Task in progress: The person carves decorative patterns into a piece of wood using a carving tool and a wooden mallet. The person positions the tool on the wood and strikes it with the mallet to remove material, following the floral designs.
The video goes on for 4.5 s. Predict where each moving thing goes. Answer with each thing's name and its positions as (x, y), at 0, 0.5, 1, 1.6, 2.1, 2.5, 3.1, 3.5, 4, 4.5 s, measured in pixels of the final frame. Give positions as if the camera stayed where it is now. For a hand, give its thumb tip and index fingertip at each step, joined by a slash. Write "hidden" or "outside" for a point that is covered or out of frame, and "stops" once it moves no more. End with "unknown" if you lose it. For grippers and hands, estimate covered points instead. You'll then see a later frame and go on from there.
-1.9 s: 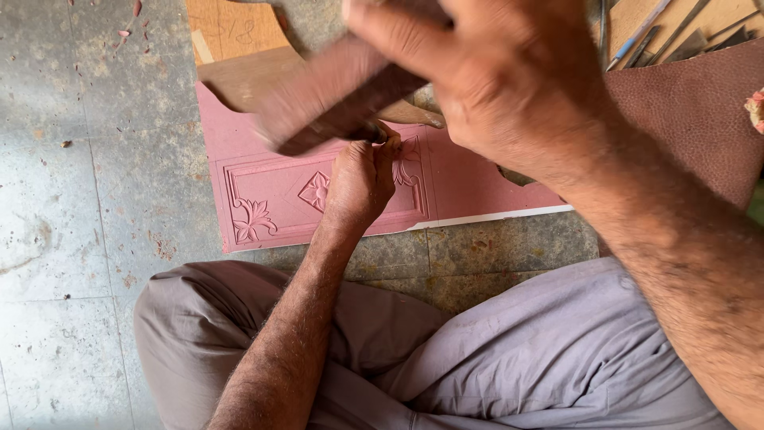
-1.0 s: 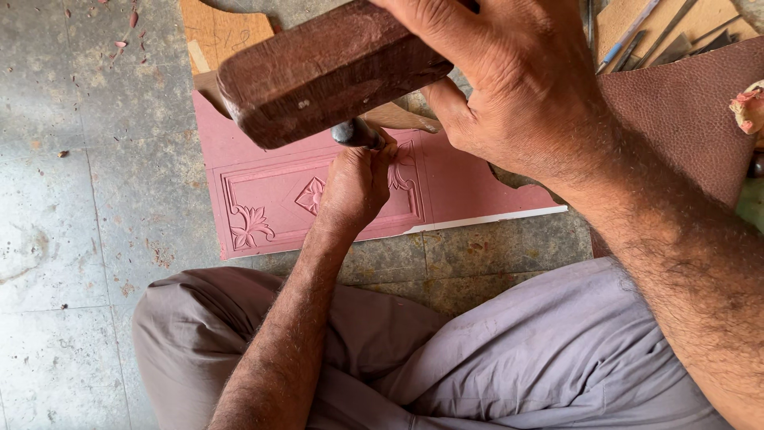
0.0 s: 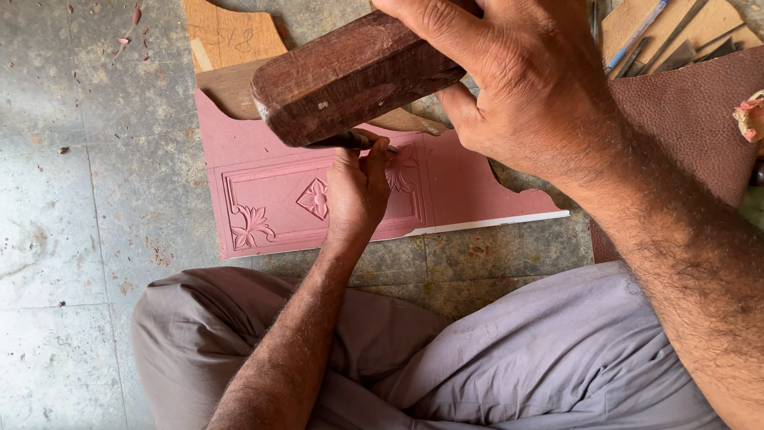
dark wooden mallet: (388, 66) (379, 81) (404, 61) (418, 49) (425, 40) (424, 39) (425, 40) (424, 40) (425, 41) (420, 46)
black-handled carving chisel: (358, 141) (377, 148) (366, 150) (376, 157) (373, 143) (410, 145) (423, 161) (431, 155) (445, 159) (447, 159)
left hand: (381, 143)/(382, 145) (395, 151)/(392, 149) (387, 154)/(389, 156) (395, 159)/(387, 156) (382, 166)/(379, 162) (398, 184)/(394, 168) (401, 193)/(401, 161) (408, 182)/(408, 172) (425, 175)/(422, 169) (420, 180)/(422, 182)
right hand: (446, 77)/(405, 10) (418, 89)/(374, 44) (455, 80)/(423, 40) (464, 84)/(436, 21) (468, 78)/(447, 5) (464, 84)/(441, 5) (463, 85)/(432, 15) (465, 83)/(431, 18) (460, 83)/(426, 13) (457, 91)/(424, 15)

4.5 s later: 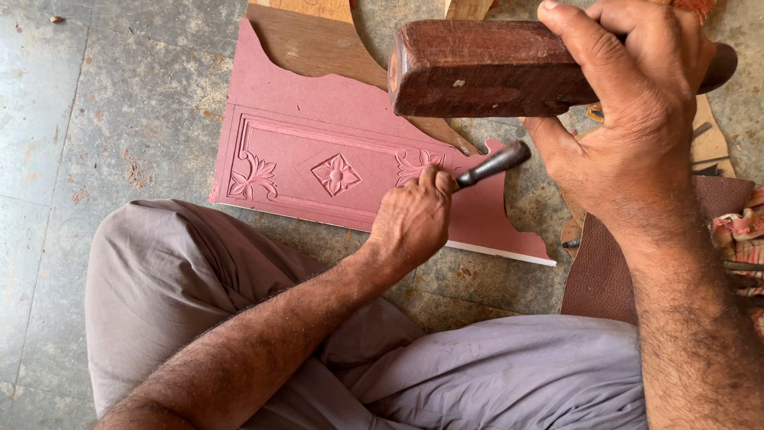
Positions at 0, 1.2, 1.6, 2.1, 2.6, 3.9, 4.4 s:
dark wooden mallet: (531, 68) (543, 88) (513, 99) (505, 105) (458, 98) (469, 80) (475, 80)
black-handled carving chisel: (468, 178) (401, 138) (392, 134) (392, 140) (398, 146) stops
left hand: (439, 188)/(436, 191) (419, 173)/(419, 167) (427, 157)/(428, 151) (428, 160)/(427, 155) (429, 160)/(432, 156) stops
right hand: (536, 120)/(560, 44) (554, 128)/(571, 84) (550, 132)/(558, 91) (548, 136)/(549, 100) (521, 122)/(511, 89) (520, 112)/(524, 57) (508, 118)/(530, 57)

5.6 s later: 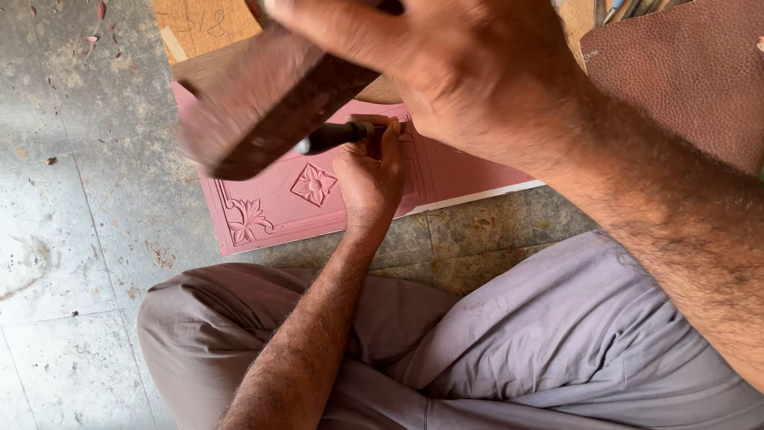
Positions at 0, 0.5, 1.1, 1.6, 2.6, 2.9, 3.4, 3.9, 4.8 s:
dark wooden mallet: (313, 78) (328, 58) (324, 42) (318, 48) (338, 41) (370, 29) (363, 37) (353, 35) (344, 26)
black-handled carving chisel: (352, 131) (348, 125) (343, 125) (346, 124) (365, 116) (331, 115) (332, 113) (336, 106) (340, 95)
left hand: (394, 125)/(395, 126) (394, 121)/(390, 117) (386, 121)/(386, 118) (389, 121)/(388, 120) (399, 122)/(395, 117) (385, 115)/(380, 118) (371, 115)/(360, 106) stops
right hand: (353, 85)/(308, 19) (378, 52)/outside (417, 30)/outside (410, 41)/outside (428, 11)/outside (464, 30)/(407, 7) (459, 32)/(411, 15) (447, 35)/(406, 21) (440, 15)/(391, 6)

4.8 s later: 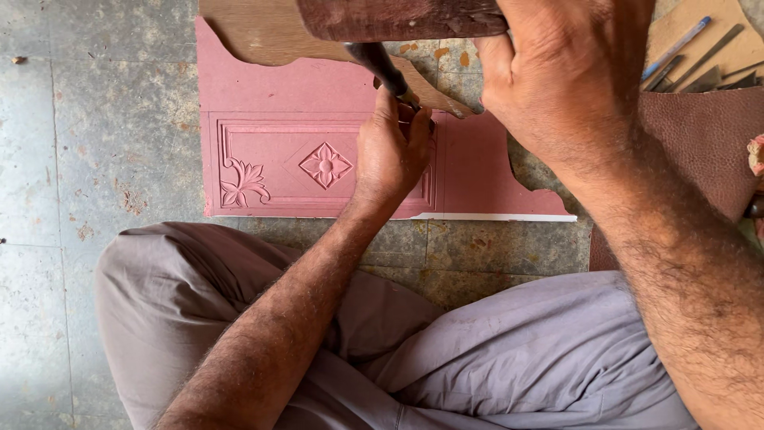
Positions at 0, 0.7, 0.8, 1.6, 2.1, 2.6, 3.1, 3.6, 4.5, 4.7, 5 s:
dark wooden mallet: (448, 14) (461, 9) (491, 6) (677, 5) (690, 110) (635, 98) (613, 67) (695, 58) (709, 79) (712, 100) (742, 124)
black-handled carving chisel: (395, 84) (408, 86) (395, 79) (378, 70) (388, 69) (382, 67) (357, 35) (459, 14) (525, 89) (525, 81) (529, 71)
left hand: (424, 112)/(413, 98) (433, 115)/(429, 102) (436, 111)/(430, 98) (411, 98)/(405, 86) (410, 97)/(401, 75) (406, 89)/(399, 68) (396, 63)/(389, 48) (448, 67)/(457, 39) (449, 101)/(473, 98) (450, 96)/(474, 94) (452, 92)/(477, 88)
right hand: (536, 30)/(501, 8) (537, 32)/(508, 0) (539, 31)/(526, 4) (614, 46)/(658, 6) (648, 157)/(730, 110) (620, 132)/(692, 63) (601, 107)/(670, 23) (633, 100)/(710, 33) (619, 114)/(656, 53) (623, 136)/(678, 73) (651, 136)/(715, 83)

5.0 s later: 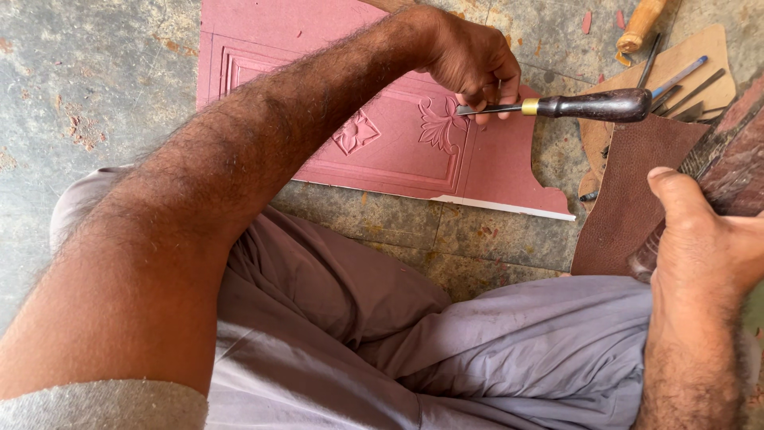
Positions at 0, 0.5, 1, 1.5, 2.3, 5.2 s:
dark wooden mallet: (731, 170) (687, 136) (706, 141) (692, 142) (689, 119) hidden
black-handled carving chisel: (549, 107) (548, 115) (549, 116) (547, 132) (434, 61) (416, 85)
left hand: (477, 113)/(498, 114) (469, 115)/(493, 118) (481, 124)/(497, 126) (477, 135)/(492, 136) (439, 116)/(432, 104) (419, 101)/(424, 67)
right hand: (656, 172)/(711, 136) (616, 178)/(700, 142) (627, 188)/(718, 146) (618, 192)/(702, 150) (642, 147)/(696, 114) unknown

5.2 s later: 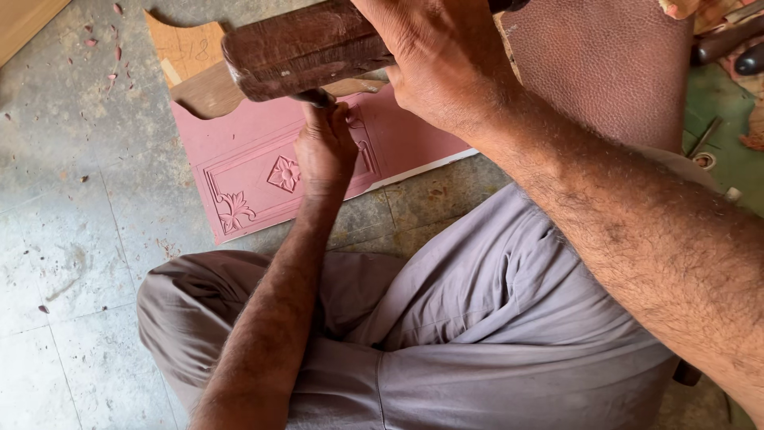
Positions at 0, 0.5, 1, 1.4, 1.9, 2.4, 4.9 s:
dark wooden mallet: hidden hidden (329, 25) (346, 30) (356, 8) (345, 1) (380, 12)
black-handled carving chisel: (322, 100) (315, 97) (324, 94) (334, 89) (319, 85) (326, 87) (308, 93)
left hand: (336, 108)/(316, 82) (338, 108)/(329, 95) (344, 106)/(335, 89) (349, 105)/(335, 85) (343, 98)/(338, 90) (346, 101)/(340, 85) (342, 106)/(339, 94)

